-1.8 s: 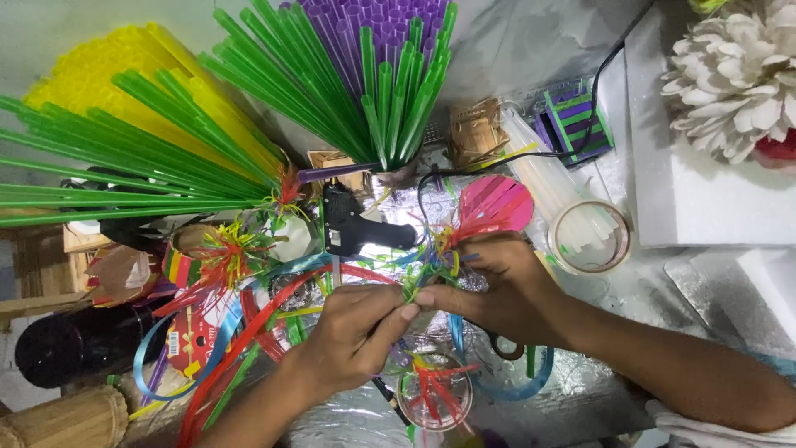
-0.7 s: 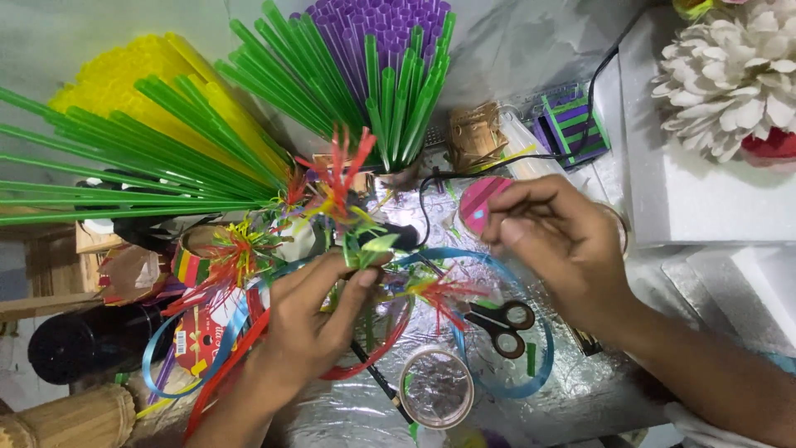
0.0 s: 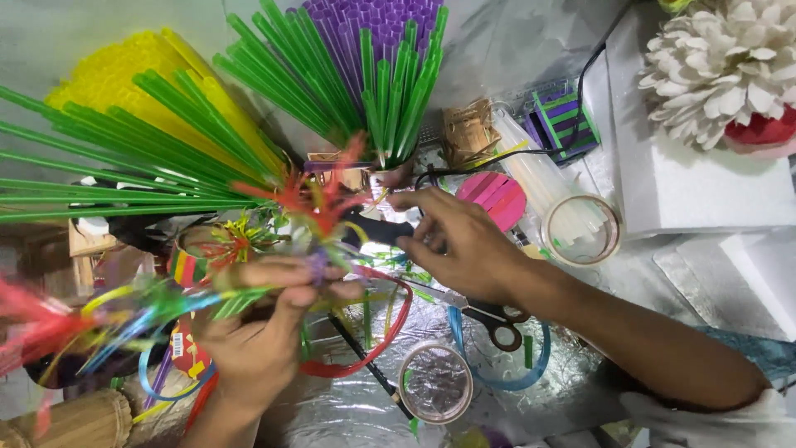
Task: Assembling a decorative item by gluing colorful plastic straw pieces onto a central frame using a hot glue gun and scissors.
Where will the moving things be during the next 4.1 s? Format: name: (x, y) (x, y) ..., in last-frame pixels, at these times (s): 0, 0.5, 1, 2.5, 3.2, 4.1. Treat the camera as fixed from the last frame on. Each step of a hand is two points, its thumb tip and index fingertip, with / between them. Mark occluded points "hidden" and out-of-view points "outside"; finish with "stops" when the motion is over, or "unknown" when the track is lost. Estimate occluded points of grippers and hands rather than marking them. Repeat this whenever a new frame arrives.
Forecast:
red-fringed straw flower sprig: (236, 286) (236, 287) (258, 272) (323, 276) (326, 275) (331, 264)
black hot glue gun: (371, 228) (352, 220) (436, 246) (465, 252) (464, 263) (469, 269)
left hand: (308, 288)/(308, 279) (326, 286)/(312, 279) (327, 288)/(318, 269) (390, 289)/(380, 278) (387, 291)/(378, 279) (382, 288)/(386, 274)
right hand: (405, 246)/(392, 203) (373, 244)/(362, 200) (432, 243)/(429, 226) (446, 282)/(450, 271) (445, 294)/(453, 285) (456, 280)/(455, 280)

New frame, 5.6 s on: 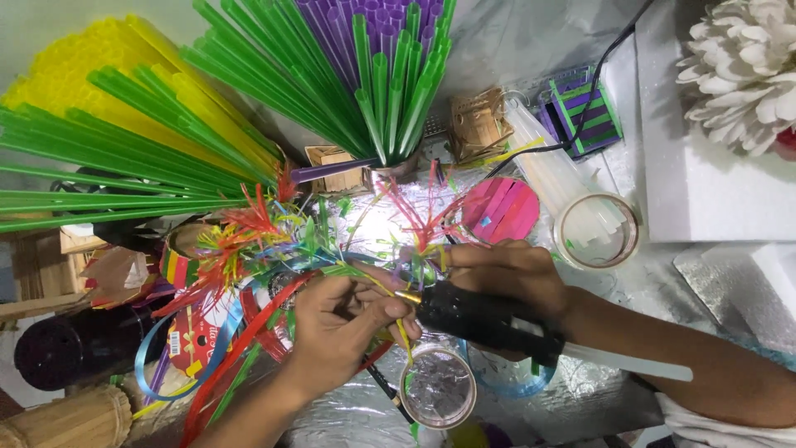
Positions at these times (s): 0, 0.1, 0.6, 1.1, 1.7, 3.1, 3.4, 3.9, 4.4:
black hot glue gun: (488, 320) (490, 320) (481, 311) (479, 300) (487, 301) (483, 313) (486, 313) (487, 313) (488, 319)
left hand: (401, 302)/(401, 292) (399, 302)/(398, 292) (385, 301)/(383, 283) (384, 296)/(384, 281) (386, 300)/(385, 289) (387, 306)/(376, 288) (386, 306)/(378, 294) stops
right hand: (466, 294)/(450, 278) (471, 290)/(450, 262) (472, 286)/(451, 284) (458, 304)/(453, 282) (457, 311)/(463, 293) (469, 280)/(462, 302) (474, 279)/(462, 280) (474, 272)/(462, 305) (470, 285)/(464, 296)

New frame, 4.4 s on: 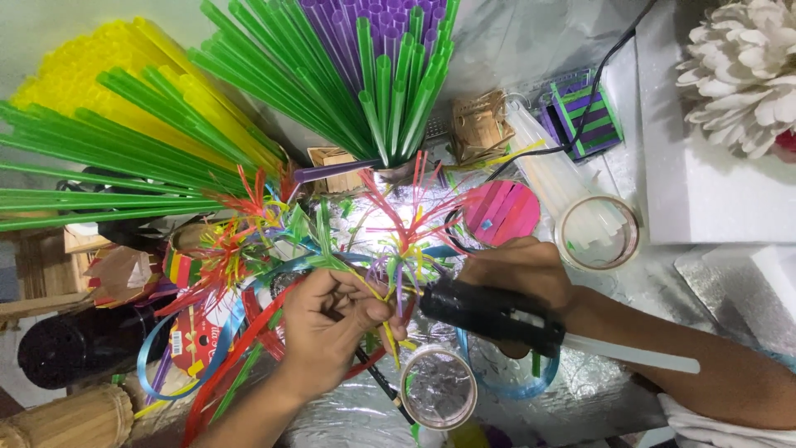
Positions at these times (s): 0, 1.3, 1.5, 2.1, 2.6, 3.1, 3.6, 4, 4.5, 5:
red-fringed straw flower sprig: (342, 259) (266, 301) (267, 298) (283, 286) (302, 276) (337, 261) (330, 252) (327, 256) (334, 263) (345, 247)
black hot glue gun: (490, 314) (344, 219) stops
round pink craft-stick container: (500, 213) (500, 213) (500, 213) (498, 231) (491, 216) (491, 229) (492, 242) (492, 251) (481, 215) (486, 200)
left hand: (384, 307)/(376, 296) (335, 354)/(337, 337) (335, 349)/(337, 335) (351, 328)/(349, 317) (359, 320)/(357, 310) (377, 295)/(380, 288) (373, 290)/(373, 279) (375, 295)/(377, 289) (378, 303)/(379, 292) (384, 281)/(387, 278)
right hand: (472, 286)/(465, 296) (399, 266)/(376, 228) (433, 265)/(414, 237) (475, 306)/(425, 274) (458, 296)/(445, 285) (458, 297)/(454, 271) (464, 282)/(447, 287) (482, 283)/(476, 231) (488, 217)/(489, 174) (462, 274)/(454, 236)

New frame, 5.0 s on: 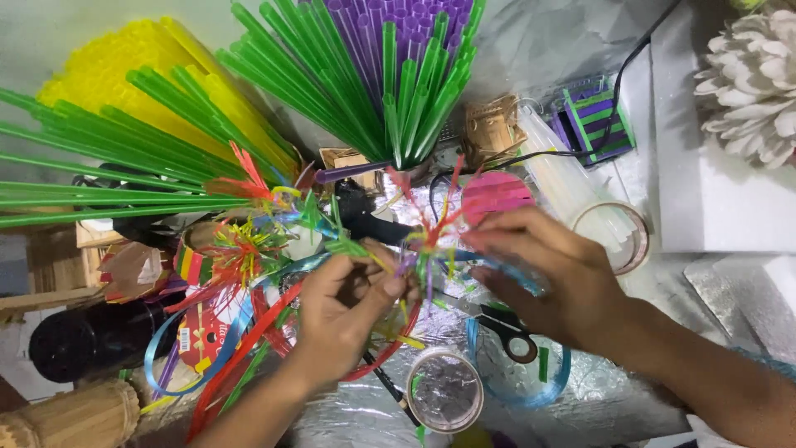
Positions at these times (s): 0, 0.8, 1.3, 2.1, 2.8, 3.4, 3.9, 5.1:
red-fringed straw flower sprig: (361, 246) (355, 247) (356, 251) (371, 254) (378, 257) (383, 260) (381, 261) (365, 283)
left hand: (398, 282)/(402, 279) (404, 279)/(401, 265) (406, 279)/(406, 267) (415, 291)/(409, 282) (422, 294)/(419, 283) (428, 301)/(425, 295) (425, 299)/(426, 293) (419, 293)/(419, 292)
right hand: (477, 277)/(469, 238) (461, 287)/(454, 270) (470, 283)/(450, 276) (462, 277)/(461, 268) (465, 268)/(462, 269) (456, 277)/(455, 270) (453, 276)/(473, 276) (444, 290)/(453, 270)

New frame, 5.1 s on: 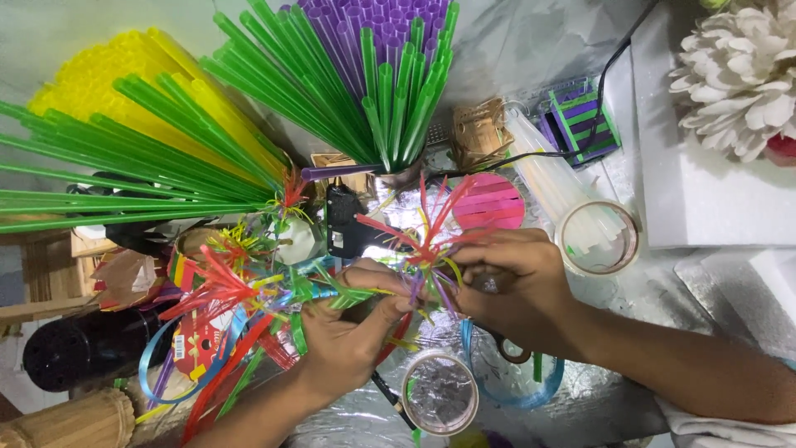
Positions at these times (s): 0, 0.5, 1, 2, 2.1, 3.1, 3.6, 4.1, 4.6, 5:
red-fringed straw flower sprig: (354, 286) (359, 280) (364, 278) (364, 278) (367, 277) (363, 265) (361, 267) (371, 253) (416, 250) (417, 283)
left hand: (408, 295)/(408, 293) (412, 300)/(410, 297) (412, 299)/(411, 295) (415, 297)/(416, 294) (415, 297)/(418, 291) (409, 294)/(410, 288) (405, 292)/(407, 284) (406, 298)/(403, 283) (406, 302)/(394, 291) (414, 342)/(394, 319)
right hand: (434, 291)/(441, 271) (435, 297)/(445, 277) (434, 301)/(446, 277) (424, 297)/(434, 279) (423, 295)/(434, 278) (435, 290)/(439, 282) (438, 293)/(437, 281) (430, 288)/(421, 269) (429, 305)/(440, 288) (449, 328)/(456, 320)

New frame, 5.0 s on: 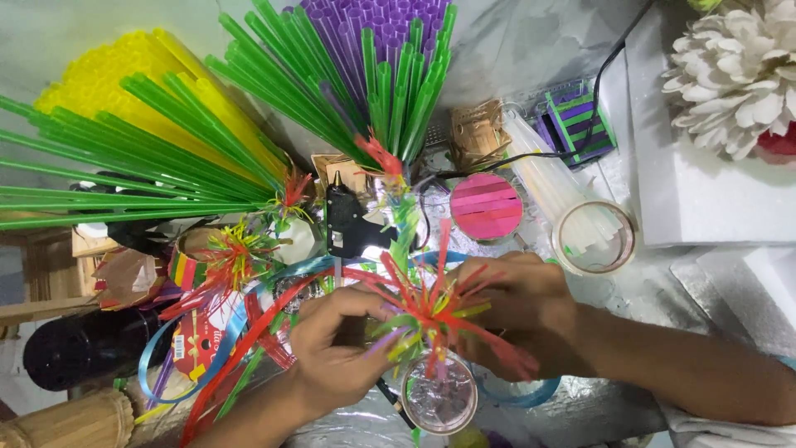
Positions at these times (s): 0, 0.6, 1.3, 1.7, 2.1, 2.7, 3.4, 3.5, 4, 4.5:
red-fringed straw flower sprig: (417, 280) (442, 255) (445, 260) (421, 247) (423, 247) (486, 145) (432, 143) (444, 139) stops
left hand: (413, 339)/(394, 316) (389, 297)/(390, 291) (378, 293)/(372, 274) (389, 276)/(390, 254) (395, 274)/(393, 254) (443, 313)/(420, 228) (377, 291)/(384, 293) (351, 304)/(360, 305) (346, 307)/(349, 320) (401, 296)/(374, 289)
right hand: (448, 325)/(455, 317) (455, 298)/(433, 291) (605, 288)/(612, 261) (457, 265)/(469, 225) (435, 244)/(441, 260) (425, 178)/(480, 170) (420, 174)/(423, 176) (425, 240)/(424, 220) (500, 364)/(487, 326) (460, 399)/(446, 382)

